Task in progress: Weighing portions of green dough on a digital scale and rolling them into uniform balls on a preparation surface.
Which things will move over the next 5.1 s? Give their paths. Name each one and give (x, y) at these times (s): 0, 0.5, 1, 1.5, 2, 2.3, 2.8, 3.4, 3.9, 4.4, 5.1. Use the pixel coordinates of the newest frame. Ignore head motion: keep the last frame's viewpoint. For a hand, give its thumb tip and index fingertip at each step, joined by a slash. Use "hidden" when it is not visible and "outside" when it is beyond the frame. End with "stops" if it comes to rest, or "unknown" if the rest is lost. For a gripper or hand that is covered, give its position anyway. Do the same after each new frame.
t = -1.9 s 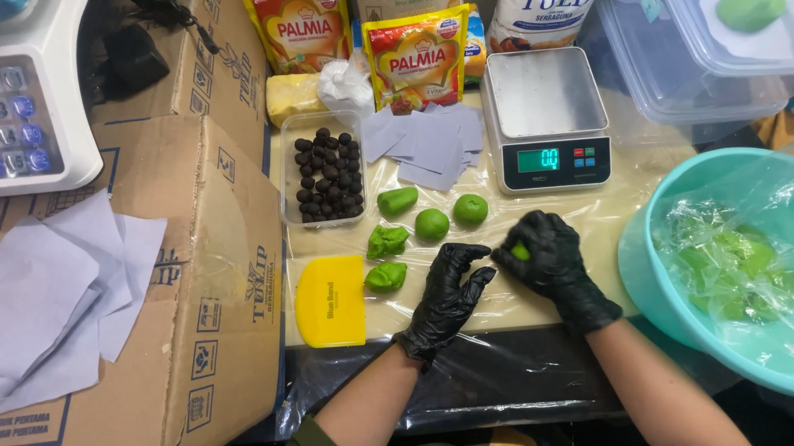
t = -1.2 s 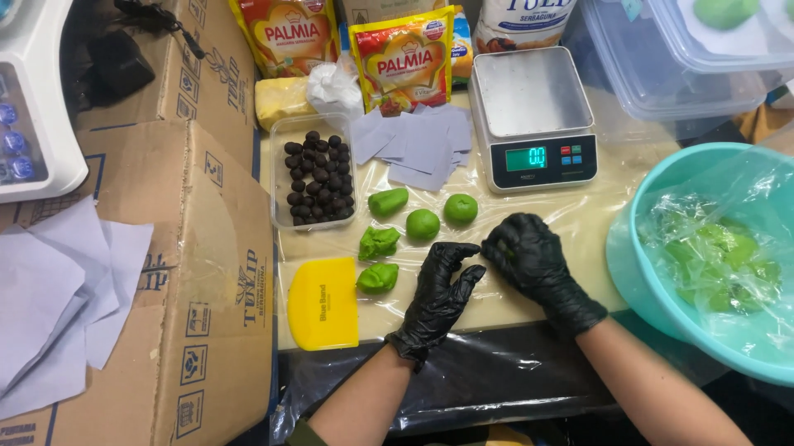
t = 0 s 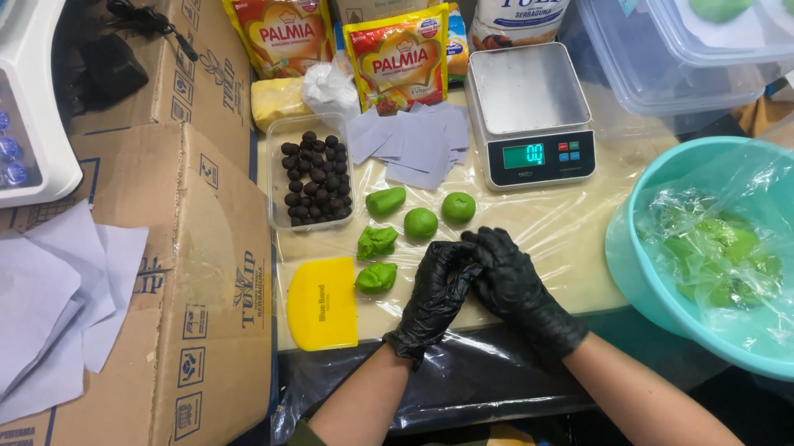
green dough ball: hidden hidden (515, 258) (503, 259) (494, 259) (524, 270) (519, 271) (537, 92) (529, 94) stops
right hand: (468, 272)/(461, 247) (473, 261)/(474, 241) (501, 278)/(506, 240) (472, 281)/(468, 265) (479, 255)/(476, 242) (504, 274)/(508, 256) (505, 283)/(501, 257) (512, 102)/(538, 62) (570, 56)/(600, 27) (691, 98)/(715, 80) (747, 219)/(733, 195)

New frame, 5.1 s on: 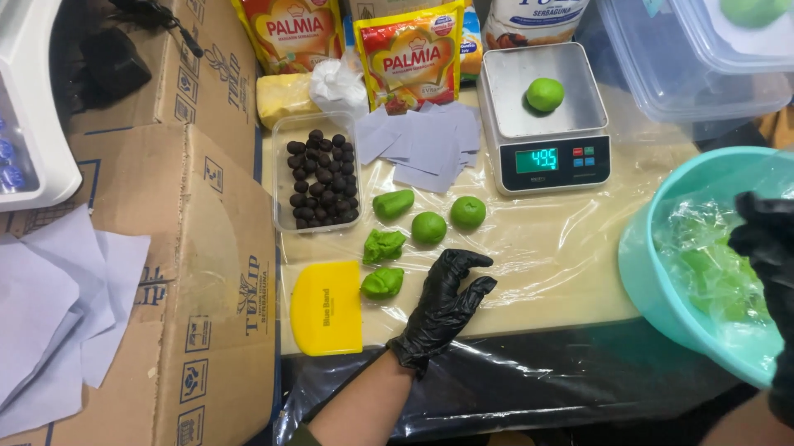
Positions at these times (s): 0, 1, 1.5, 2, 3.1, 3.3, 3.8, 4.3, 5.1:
small scrap of green dough: hidden hidden (692, 218) (490, 281) (476, 288) stops
left hand: (490, 280)/(489, 260) (492, 284)/(491, 267) (496, 288)/(489, 259) (505, 294)/(494, 276) (498, 295)/(495, 280) stops
right hand: (765, 233)/(751, 207) (678, 212)/(676, 232) (706, 237)/(693, 207) (497, 290)/(494, 286) (589, 98)/(590, 82) (569, 103)/(575, 86) (604, 92)/(614, 77) (602, 89)/(611, 79) (520, 88)/(515, 73)

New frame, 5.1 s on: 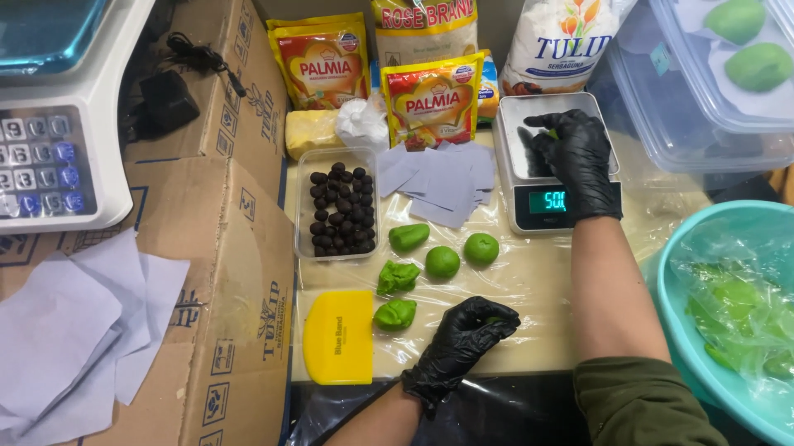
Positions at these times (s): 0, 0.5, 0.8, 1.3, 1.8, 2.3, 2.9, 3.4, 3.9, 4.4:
green dough ball: (553, 135) (590, 149) (575, 140) (554, 146) (554, 146) (554, 146) (548, 150) (532, 297) hidden hidden
right hand: (537, 132)/(532, 118) (574, 144)/(582, 126) (555, 142)/(573, 112) (648, 121)/(645, 101) (671, 124)/(665, 110) (591, 131)/(605, 110) (525, 153)/(532, 132) (518, 309)/(516, 277) (514, 325)/(511, 309) (512, 332)/(513, 320)

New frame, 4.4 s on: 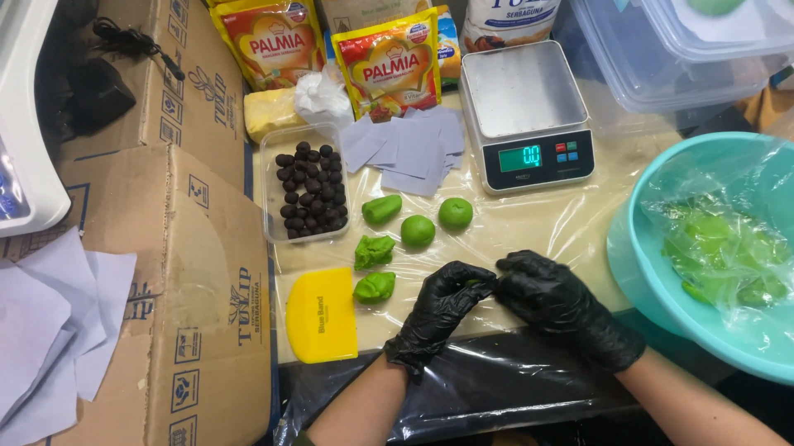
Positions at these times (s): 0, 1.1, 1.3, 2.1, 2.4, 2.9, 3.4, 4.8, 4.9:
green dough ball: hidden (515, 262) (517, 260) (521, 253) (526, 246) (534, 234) (426, 289) (392, 324) (389, 327)
smooth green dough portion: (381, 209) (381, 209) (381, 209) (381, 209) (381, 209) (381, 209) (381, 209) (491, 258) (513, 260)
left hand: (493, 287)/(489, 275) (493, 285)/(491, 273) (490, 284)/(487, 271) (497, 285)/(494, 274) (495, 285)/(493, 274) (491, 282)/(491, 274) (314, 241)/(314, 231) (417, 270)/(427, 270) (456, 280)/(460, 274)
right hand: (493, 293)/(493, 281) (491, 266)/(495, 250) (474, 277)/(471, 258) (494, 254)/(496, 237) (495, 275)/(494, 252) (514, 251)/(515, 216) (410, 319)/(401, 279) (477, 270)/(470, 249) (504, 273)/(500, 258)

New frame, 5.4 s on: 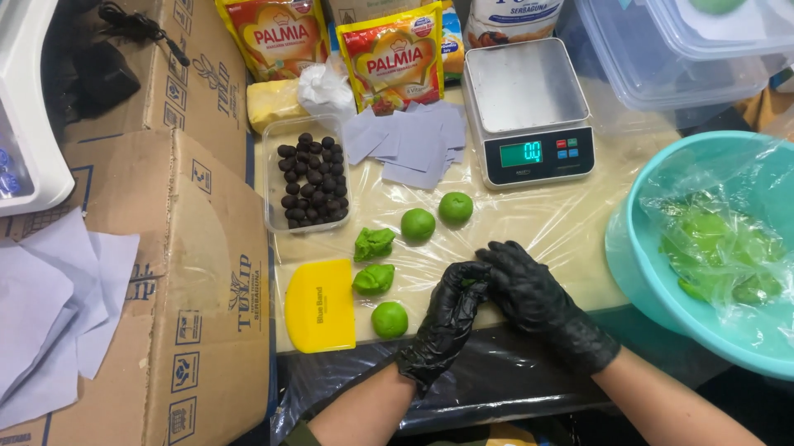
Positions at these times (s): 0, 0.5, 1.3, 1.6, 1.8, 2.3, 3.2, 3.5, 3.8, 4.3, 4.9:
smooth green dough portion: hidden hidden (536, 260) (537, 266) (538, 269) (529, 269) (505, 270) (493, 254) (517, 273) (523, 278) (516, 277)
right hand: (482, 289)/(476, 268) (470, 279)/(465, 250) (514, 258)/(520, 250) (491, 276)/(493, 260) (513, 275)/(516, 260) (507, 274)/(510, 259) (492, 293)/(488, 274) (466, 254)/(467, 240) (496, 281)/(501, 260) (501, 284)/(502, 265) (507, 293)/(501, 259)

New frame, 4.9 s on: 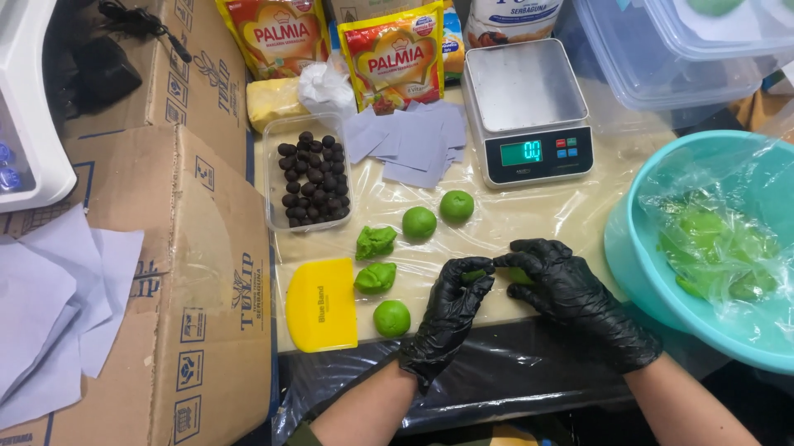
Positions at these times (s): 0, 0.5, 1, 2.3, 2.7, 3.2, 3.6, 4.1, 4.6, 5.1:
smooth green dough portion: (520, 275) (541, 101) (522, 91) (522, 91) (522, 91) (515, 90) (515, 93) (384, 192) (374, 199) (374, 199)
small scrap of green dough: (474, 275) (492, 279) (495, 282) (487, 279) (498, 295) (495, 296) (496, 297) (489, 297) hidden hidden
crumpled green dough lump: (375, 242) (375, 242) (375, 242) (375, 242) (375, 242) (375, 242) (375, 242) (375, 242) (375, 242) (394, 222)
left hand: (492, 272)/(485, 261) (501, 288)/(503, 267) (504, 293)/(504, 269) (510, 284)/(491, 247) (511, 300)/(516, 282) (509, 306)/(515, 287) (510, 307)/(515, 289) (503, 304)/(506, 295) (507, 312)/(508, 308) (509, 310)/(511, 302)
right hand: (511, 291)/(505, 258) (517, 108)/(542, 72) (555, 72)/(577, 60) (488, 280)/(489, 258) (549, 99)/(571, 72) (495, 107)/(509, 66) (497, 110)/(507, 77) (382, 212)/(364, 182) (372, 261)/(348, 243) (386, 240)/(369, 208)

